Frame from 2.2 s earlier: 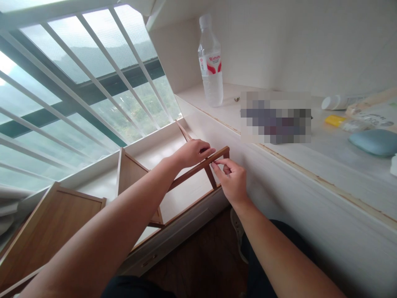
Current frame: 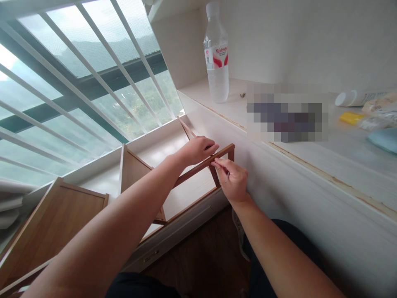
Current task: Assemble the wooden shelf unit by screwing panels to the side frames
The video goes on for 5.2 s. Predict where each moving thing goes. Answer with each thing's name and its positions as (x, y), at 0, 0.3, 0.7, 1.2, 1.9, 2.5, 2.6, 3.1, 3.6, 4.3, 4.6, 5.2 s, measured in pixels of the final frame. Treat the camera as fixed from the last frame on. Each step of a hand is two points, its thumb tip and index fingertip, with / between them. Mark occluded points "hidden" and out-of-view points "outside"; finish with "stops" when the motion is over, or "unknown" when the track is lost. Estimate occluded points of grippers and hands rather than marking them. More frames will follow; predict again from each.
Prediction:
left hand: (217, 147)/(208, 156) (217, 147)/(207, 156) (218, 146)/(206, 155) (218, 147)/(206, 156) (220, 147)/(206, 157) (222, 150)/(207, 160) (222, 152)/(208, 161) (224, 154)/(207, 161) (221, 157)/(208, 162) (222, 160)/(207, 161) (222, 160)/(207, 161) (221, 156)/(207, 161)
right hand: (214, 164)/(213, 161) (217, 165)/(213, 160) (216, 163)/(215, 161) (216, 163)/(215, 163) (216, 163)/(216, 164) (217, 162)/(219, 164) (217, 161)/(219, 163) (216, 163)/(219, 165) (215, 166)/(221, 162) (224, 171)/(221, 171) (225, 165)/(222, 168) (226, 165)/(221, 163)

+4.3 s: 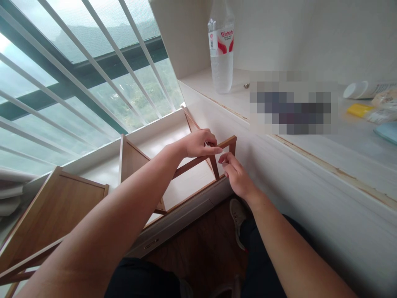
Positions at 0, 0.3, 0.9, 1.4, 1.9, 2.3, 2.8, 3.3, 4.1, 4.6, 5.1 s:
small metal hex key: (229, 160) (229, 158) (231, 163) (229, 162) (228, 162) (227, 160) (220, 161) (226, 160) (225, 161) (229, 159) (227, 159)
right hand: (224, 163)/(221, 163) (225, 157)/(222, 160) (227, 157)/(221, 154) (224, 156)/(219, 154) (225, 154)/(218, 156) (220, 155)/(219, 158) (219, 148)/(220, 163) (224, 148)/(223, 165) (220, 160)/(218, 166) (226, 159)/(221, 153) (224, 158)/(224, 160)

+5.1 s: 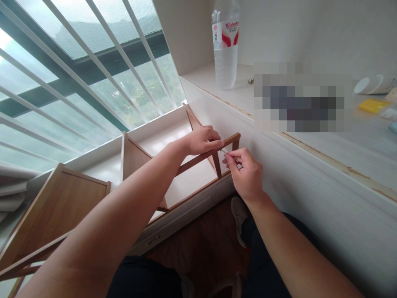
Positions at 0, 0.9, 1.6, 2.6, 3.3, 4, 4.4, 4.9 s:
small metal hex key: (231, 156) (227, 158) (222, 156) (224, 157) (226, 156) stops
right hand: (228, 156)/(228, 157) (223, 154)/(224, 161) (221, 154)/(230, 155) (221, 159)/(231, 176) (224, 159)/(238, 172) stops

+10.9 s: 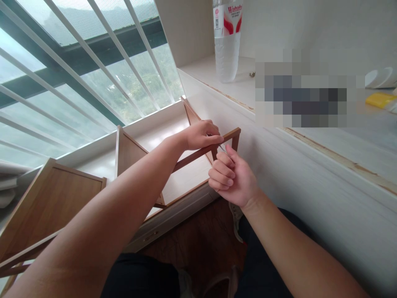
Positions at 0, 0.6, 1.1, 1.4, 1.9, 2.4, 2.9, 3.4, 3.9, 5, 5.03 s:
right hand: (224, 146)/(235, 169) (228, 150)/(232, 172) (227, 154)/(235, 172) (226, 155)/(236, 174) (226, 154)/(233, 170) (226, 154)/(230, 164) (228, 156)/(228, 162) (230, 157)/(230, 163) (227, 158)/(228, 164) (227, 156)/(226, 162) (227, 156)/(225, 162)

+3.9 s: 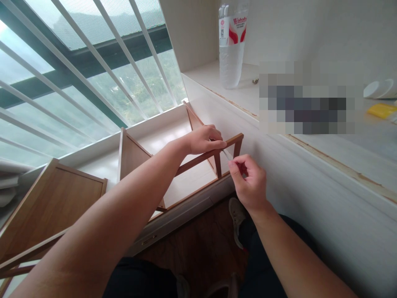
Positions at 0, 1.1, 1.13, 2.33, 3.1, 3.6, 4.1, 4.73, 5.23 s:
right hand: (230, 163)/(231, 169) (230, 161)/(228, 167) (230, 161)/(228, 167) (227, 164)/(226, 162) (230, 162)/(224, 162) (230, 162)/(225, 159) (228, 159)/(223, 151) (226, 160)/(226, 153) (225, 160)/(231, 165)

